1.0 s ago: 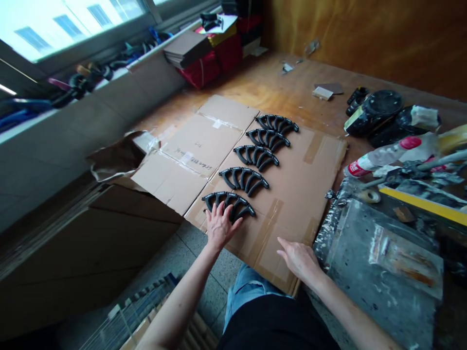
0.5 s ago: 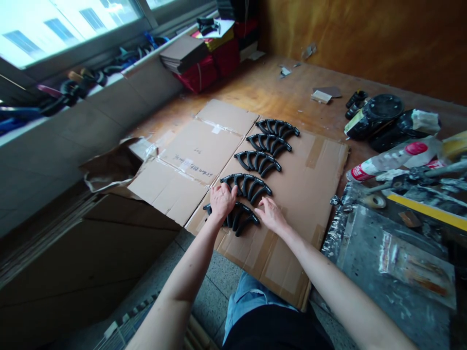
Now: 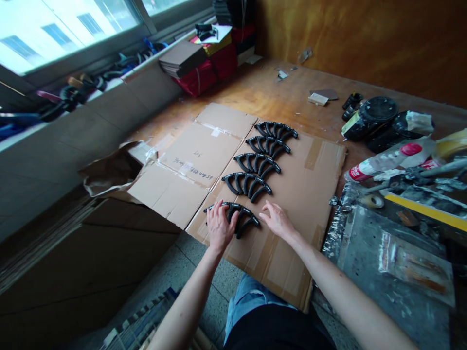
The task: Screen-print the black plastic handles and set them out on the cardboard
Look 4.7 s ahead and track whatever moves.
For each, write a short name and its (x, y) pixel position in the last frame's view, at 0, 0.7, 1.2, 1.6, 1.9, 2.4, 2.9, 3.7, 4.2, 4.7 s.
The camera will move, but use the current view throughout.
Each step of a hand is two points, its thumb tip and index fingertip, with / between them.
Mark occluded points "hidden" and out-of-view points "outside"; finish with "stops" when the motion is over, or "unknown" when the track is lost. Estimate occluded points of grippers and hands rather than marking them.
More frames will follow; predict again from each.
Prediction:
screen-printing frame with green mesh: (433, 214) (433, 214) (433, 214) (433, 214) (433, 214) (433, 214) (433, 214) (433, 214) (427, 301) (382, 275)
small wooden squeegee: hidden hidden outside outside outside outside outside outside outside (464, 249)
left hand: (236, 213)/(229, 206) (244, 229)/(232, 215) (277, 243)/(267, 225) (388, 278)/(379, 254) (404, 301)/(414, 276) (410, 294)/(392, 272) (367, 277)/(356, 261) outside outside/(437, 285) (387, 281)/(363, 256)
right hand: (262, 214)/(262, 212) (303, 251)/(300, 246) outside unknown

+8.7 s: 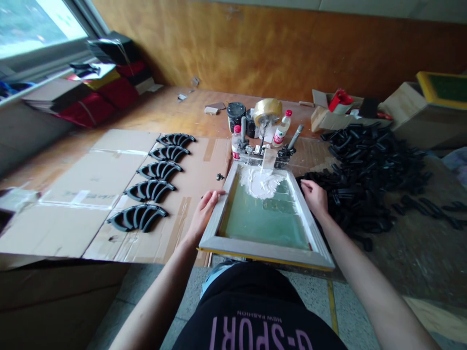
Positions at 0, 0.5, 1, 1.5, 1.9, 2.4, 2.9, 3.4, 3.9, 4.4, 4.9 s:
screen-printing frame with green mesh: (263, 212) (258, 211) (258, 213) (264, 211) (289, 165) (289, 165) (289, 165) (267, 206) (259, 212) (259, 213) (273, 194)
small wooden squeegee: (269, 159) (263, 183) (260, 193) (278, 148) (278, 148) (278, 148) (278, 148) (278, 148) (264, 184) (263, 198) (272, 149)
curved black plastic handle: hidden hidden hidden hidden (261, 193) (190, 207) (201, 205) stops
curved black plastic handle: hidden hidden hidden hidden hidden (313, 207) (271, 196) hidden hidden hidden hidden
left hand: (219, 194)/(225, 194) (229, 209)/(227, 202) (228, 209)/(226, 202) (217, 191)/(225, 191) (231, 176)/(240, 179) (190, 207)/(196, 218) (204, 183)/(207, 188) (217, 186)/(225, 187) (228, 208)/(226, 201) (228, 208)/(226, 201) (209, 168)/(224, 172)
right hand: (300, 181)/(298, 174) (265, 184)/(262, 183) (265, 197)/(261, 199) (287, 160)/(286, 152) (264, 200)/(264, 196) (310, 210)/(305, 210) (273, 199)/(270, 194) (290, 189)/(286, 185) (265, 188)/(261, 190) (264, 200)/(258, 201) (298, 167)/(296, 166)

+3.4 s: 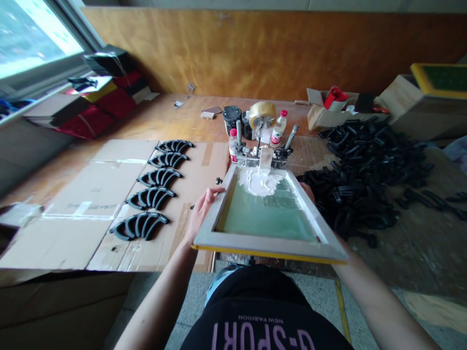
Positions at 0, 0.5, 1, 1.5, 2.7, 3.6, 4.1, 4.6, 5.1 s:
screen-printing frame with green mesh: (266, 209) (259, 214) (259, 215) (271, 196) (285, 166) (260, 215) (259, 214) (260, 216) (290, 161)
small wooden squeegee: (266, 159) (259, 188) (259, 202) (267, 152) (267, 152) (267, 152) (259, 202) (259, 180) (268, 150)
curved black plastic handle: hidden hidden hidden hidden (301, 208) hidden hidden hidden (263, 197)
left hand: (214, 192)/(223, 191) (228, 212)/(225, 204) (228, 212)/(226, 205) (204, 174)/(221, 176) (199, 211)/(195, 219) (227, 213)/(223, 203) (227, 213)/(226, 205) (227, 211)/(225, 204) (204, 162)/(225, 160)
right hand: (289, 190)/(285, 186) (264, 190)/(260, 192) (263, 202)/(257, 204) (296, 167)/(294, 166) (292, 209)/(295, 210) (276, 174)/(275, 159) (266, 204)/(262, 207) (257, 187)/(253, 178) (278, 193)/(276, 187)

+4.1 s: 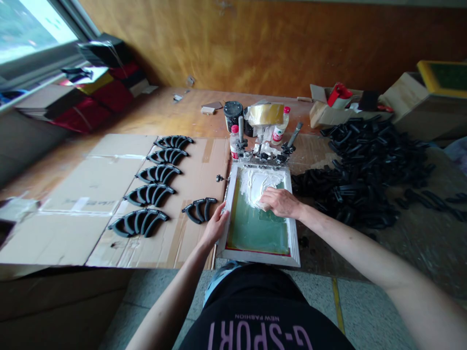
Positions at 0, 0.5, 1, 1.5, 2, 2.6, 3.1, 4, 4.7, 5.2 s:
screen-printing frame with green mesh: (260, 212) (261, 214) (293, 160) (253, 167) (253, 167) (280, 184) (260, 212) (261, 214) (280, 164) (280, 164)
small wooden squeegee: (262, 201) (262, 179) (272, 148) (272, 148) (272, 148) (272, 148) (267, 165) (262, 181) (268, 148) (268, 148)
curved black plastic handle: hidden hidden (264, 195) (194, 214) (185, 219) stops
curved black plastic handle: hidden hidden hidden hidden (295, 196) hidden hidden hidden (262, 194) (179, 233)
left hand: (228, 211)/(227, 203) (228, 210)/(226, 202) (206, 160)/(227, 158) (202, 216)/(212, 223) (197, 215)/(194, 231) (206, 167)/(224, 169) (229, 213)/(225, 202) (227, 211)/(225, 203) (234, 184)/(239, 184) (183, 231)/(193, 236)
right hand: (268, 202)/(264, 206) (259, 185)/(255, 176) (280, 191)/(278, 185) (284, 208)/(277, 206) (290, 199)/(287, 195) unknown

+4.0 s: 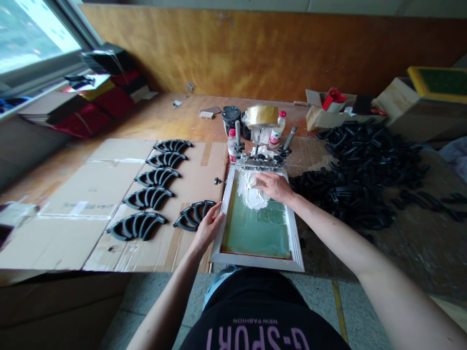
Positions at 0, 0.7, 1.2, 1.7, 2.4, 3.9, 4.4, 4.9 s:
screen-printing frame with green mesh: (258, 216) (276, 166) (276, 166) (276, 166) (272, 190) (257, 215) stops
small wooden squeegee: (258, 183) (264, 151) (264, 151) (264, 151) (264, 151) (259, 178) (256, 193) (260, 165)
curved black plastic handle: hidden (258, 197) (174, 236) (179, 217) (178, 231) stops
curved black plastic handle: hidden hidden (314, 208) (281, 194) hidden hidden hidden hidden
left hand: (224, 213)/(222, 205) (231, 186)/(236, 187) (181, 234)/(191, 239) (193, 212)/(195, 221) (206, 175)/(220, 173) (227, 212)/(225, 205) (227, 211)/(226, 206) (219, 204)/(223, 199)
right hand: (258, 188)/(254, 181) (264, 203)/(263, 199) (315, 207)/(307, 208) (283, 201)/(280, 195) (253, 207)/(251, 194) (259, 181)/(258, 179) (262, 198)/(260, 201) (264, 168)/(262, 153)

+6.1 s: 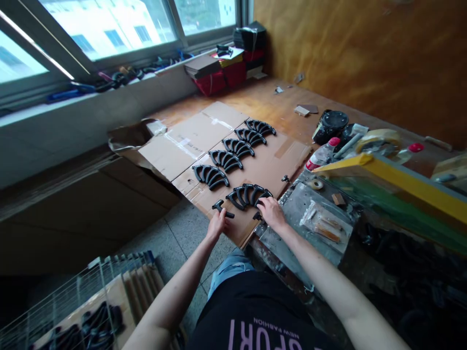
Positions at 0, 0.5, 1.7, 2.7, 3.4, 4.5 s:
curved black plastic handle: (263, 193) (265, 192) (264, 190) (263, 189) (262, 188) (299, 146)
curved black plastic handle: (255, 193) (255, 191) (255, 188) (254, 188) (254, 186) (293, 141)
curved black plastic handle: (247, 193) (247, 193) (247, 193) (246, 190) (246, 188) (288, 141)
curved black plastic handle: (240, 195) (240, 195) (237, 191) (237, 187) (238, 189) (282, 139)
curved black plastic handle: (234, 200) (234, 200) (229, 196) (228, 192) (232, 194) (275, 139)
curved black plastic handle: (223, 209) (219, 202) (217, 198) (217, 198) (217, 198) hidden
left hand: (228, 207)/(229, 217) (237, 207)/(236, 203) (242, 202)/(243, 196) (241, 196)/(239, 190) (208, 190)/(209, 189) unknown
right hand: (258, 205)/(259, 201) (252, 198)/(256, 194) (254, 195)/(256, 194) (254, 196)/(254, 191) (238, 200)/(240, 193) (276, 143)/(282, 142)

